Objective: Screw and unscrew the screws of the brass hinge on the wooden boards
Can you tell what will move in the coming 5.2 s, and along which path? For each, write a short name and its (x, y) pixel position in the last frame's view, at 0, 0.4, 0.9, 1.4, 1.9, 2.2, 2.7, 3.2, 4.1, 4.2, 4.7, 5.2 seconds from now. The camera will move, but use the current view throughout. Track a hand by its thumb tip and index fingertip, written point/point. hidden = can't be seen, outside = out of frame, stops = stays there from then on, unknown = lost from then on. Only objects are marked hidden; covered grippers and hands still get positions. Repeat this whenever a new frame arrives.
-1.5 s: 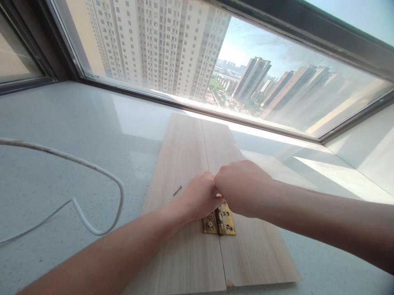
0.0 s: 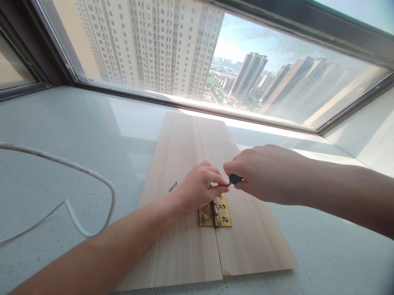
black-handled screwdriver: (235, 179) (234, 182) (225, 185) (226, 189) (229, 188) (228, 185) (234, 182) (264, 176) (263, 197) (262, 198) (262, 200) (261, 201)
left hand: (230, 190)/(230, 192) (228, 188)/(230, 193) (187, 163)/(204, 161) (194, 168)/(202, 164) (193, 164)/(198, 164) (196, 166)/(201, 168) (219, 191)/(221, 188) (213, 193)/(216, 192) (221, 197)/(221, 197) (219, 198)/(220, 199) (218, 199)/(218, 200) (226, 192)/(224, 197)
right hand: (243, 183)/(247, 186) (243, 189)/(244, 188) (244, 179)/(246, 189) (243, 181)/(246, 192) (246, 184)/(238, 189) (238, 182)/(246, 189) (235, 185)/(247, 195) (254, 181)/(253, 182) (255, 196)/(250, 197) (256, 197)/(250, 198) (256, 199)/(250, 200) (255, 201)/(249, 201)

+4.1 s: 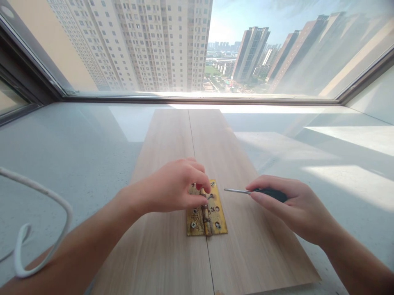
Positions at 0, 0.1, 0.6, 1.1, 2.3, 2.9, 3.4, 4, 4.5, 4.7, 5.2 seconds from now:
black-handled screwdriver: (262, 193) (262, 194) (262, 196) (260, 198) (261, 187) (235, 176) (221, 175) (216, 184) (214, 188) hidden hidden
left hand: (207, 199)/(209, 199) (207, 200)/(208, 201) (207, 201)/(208, 202) (214, 192)/(214, 198) (216, 195)/(214, 196) (212, 193)/(213, 195) (216, 192)/(214, 193) (217, 193)/(217, 193) (213, 193)/(214, 194) (212, 191)/(208, 192) (212, 192)/(208, 194)
right hand: (252, 193)/(248, 194) (253, 194)/(248, 195) (253, 197)/(248, 198) (252, 199)/(247, 199) (246, 190)/(245, 193) (234, 182)/(240, 192) (223, 181)/(231, 186) (228, 181)/(238, 190) (227, 184)/(234, 195) (229, 177)/(230, 188) (230, 182)/(232, 190)

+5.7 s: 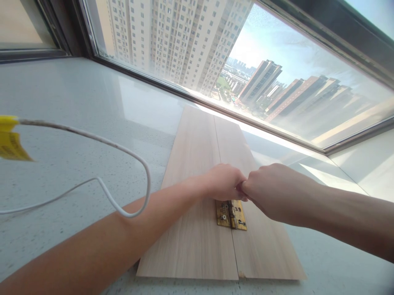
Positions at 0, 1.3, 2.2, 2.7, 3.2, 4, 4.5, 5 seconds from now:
black-handled screwdriver: hidden hidden hidden hidden hidden (249, 192) (248, 192) (253, 182)
left hand: (244, 199)/(237, 198) (245, 200)/(237, 197) (244, 199)/(237, 197) (244, 201)/(240, 198) (242, 198)/(236, 198) (245, 200)/(242, 196) (243, 198)/(241, 196) (247, 198)/(246, 196)
right hand: (266, 194)/(263, 203) (262, 194)/(257, 200) (264, 194)/(258, 199) (258, 196)/(257, 202) (266, 194)/(259, 202) (259, 192)/(259, 201) (265, 192)/(259, 198) (253, 190)/(266, 194)

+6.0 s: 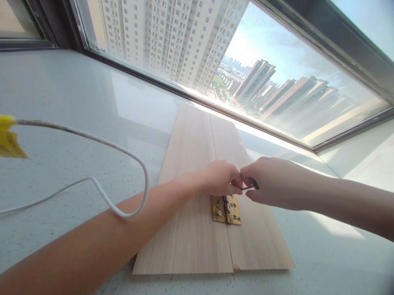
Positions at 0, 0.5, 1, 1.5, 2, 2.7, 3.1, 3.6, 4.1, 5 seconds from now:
black-handled screwdriver: (253, 185) (247, 188) (245, 189) (251, 189) (251, 187) (250, 185) (241, 191) (244, 191) (242, 188) (241, 188)
right hand: (254, 188)/(257, 193) (254, 188)/(258, 197) (260, 187)/(258, 196) (253, 187)/(254, 197) (253, 188)/(251, 196) (254, 186)/(260, 195) (263, 188)/(262, 197) (251, 188)/(257, 197) (246, 185)/(254, 193) (248, 186)/(250, 194)

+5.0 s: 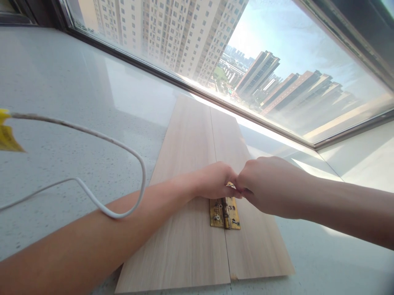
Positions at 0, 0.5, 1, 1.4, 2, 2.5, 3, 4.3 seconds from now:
black-handled screwdriver: (243, 191) (236, 203) (296, 182) (272, 180) (272, 185) (266, 184) stops
left hand: (241, 198)/(244, 199) (246, 201)/(249, 202) (233, 140)/(227, 156) (211, 119)/(229, 140) (209, 118)/(244, 141) (203, 143)/(197, 127) (184, 142)/(181, 126) (171, 142)/(169, 128)
right hand: (251, 190)/(252, 197) (253, 198)/(261, 207) (277, 168)/(277, 182) (262, 174)/(262, 182) (260, 182)/(264, 186) (251, 183)/(260, 185) (252, 183)/(259, 185) (252, 184)/(256, 183)

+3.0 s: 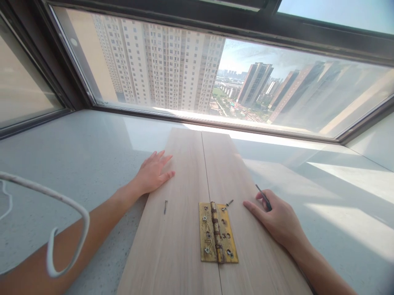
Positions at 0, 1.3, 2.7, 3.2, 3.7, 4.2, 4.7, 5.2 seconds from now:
black-handled screwdriver: (265, 200) (264, 200) (263, 206) (262, 206) (246, 210) (265, 197) (269, 195) (268, 195)
small metal screw: (230, 203) (230, 203) (230, 203) (230, 203) (235, 211) (257, 196) (262, 194) (261, 194)
left hand: (174, 172)/(172, 157) (161, 175)/(161, 161) (157, 178)/(155, 171) (159, 177)/(156, 170) (156, 171)/(154, 166) (152, 184)/(151, 196) (127, 173)/(162, 181) (145, 177)/(154, 175)
right hand: (249, 203)/(259, 203) (249, 203)/(256, 201) (254, 202)/(245, 192) (254, 202)/(245, 192) (238, 207)/(233, 206) (257, 194)/(256, 202) (261, 192)/(261, 201) (261, 193)/(260, 202)

